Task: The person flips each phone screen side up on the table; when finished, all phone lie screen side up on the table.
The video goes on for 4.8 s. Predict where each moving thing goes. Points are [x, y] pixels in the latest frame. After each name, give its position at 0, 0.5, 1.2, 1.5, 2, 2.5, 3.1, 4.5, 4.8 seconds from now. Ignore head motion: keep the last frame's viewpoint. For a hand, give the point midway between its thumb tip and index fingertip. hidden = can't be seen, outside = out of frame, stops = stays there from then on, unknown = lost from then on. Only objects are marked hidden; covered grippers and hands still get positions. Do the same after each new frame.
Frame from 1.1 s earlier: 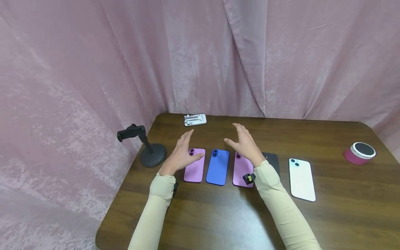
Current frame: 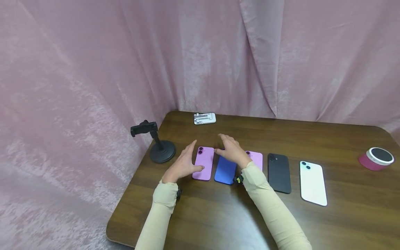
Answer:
left hand: [199, 153] [197, 162] [196, 166] [196, 166] [196, 167] [196, 168] [197, 169] [200, 162] [196, 162]
right hand: [215, 142] [209, 147] [206, 150] [206, 151] [208, 150] [208, 147] [208, 146] [205, 143] [204, 146]

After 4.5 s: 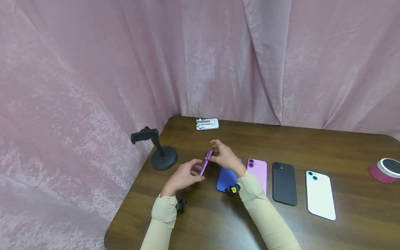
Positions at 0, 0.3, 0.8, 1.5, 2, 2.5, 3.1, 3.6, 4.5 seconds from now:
left hand: [202, 169] [198, 169] [197, 169] [196, 168] [195, 172] [195, 174] [195, 173] [194, 174] [197, 165]
right hand: [207, 150] [206, 153] [206, 155] [207, 158] [207, 160] [209, 160] [208, 160] [207, 161] [209, 150]

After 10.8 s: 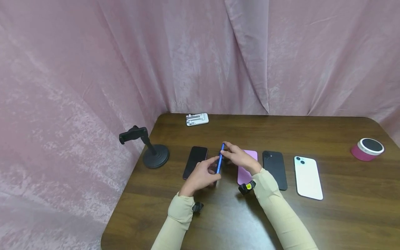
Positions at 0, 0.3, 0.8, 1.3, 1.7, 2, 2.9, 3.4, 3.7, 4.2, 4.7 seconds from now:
right hand: [220, 147] [219, 147] [217, 153] [220, 156] [221, 158] [222, 158] [221, 158] [222, 158] [221, 158] [223, 154] [229, 147]

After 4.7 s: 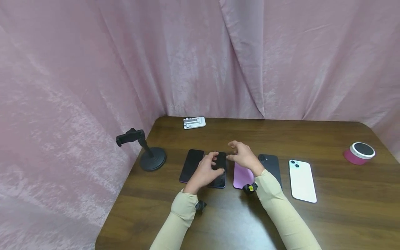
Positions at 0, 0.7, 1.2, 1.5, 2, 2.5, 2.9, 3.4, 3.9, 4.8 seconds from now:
left hand: [219, 161] [233, 168] [236, 172] [237, 174] [237, 176] [236, 179] [236, 178] [237, 178] [239, 174] [248, 170]
right hand: [226, 150] [240, 151] [240, 154] [243, 154] [243, 154] [244, 153] [244, 151] [246, 148] [246, 146] [248, 150]

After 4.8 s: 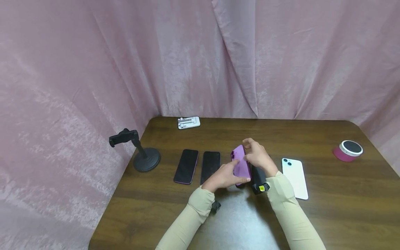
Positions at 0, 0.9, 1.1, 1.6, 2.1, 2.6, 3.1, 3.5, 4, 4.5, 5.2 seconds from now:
pink smartphone: [241, 165] [235, 165] [233, 163] [236, 165] [236, 166] stops
left hand: [242, 169] [236, 164] [233, 164] [233, 165] [231, 172] [227, 168] [229, 170] [230, 172] [231, 172] [231, 167] [238, 154]
right hand: [242, 149] [232, 152] [231, 155] [233, 157] [234, 159] [237, 161] [237, 162] [236, 163] [236, 164] [237, 160] [245, 147]

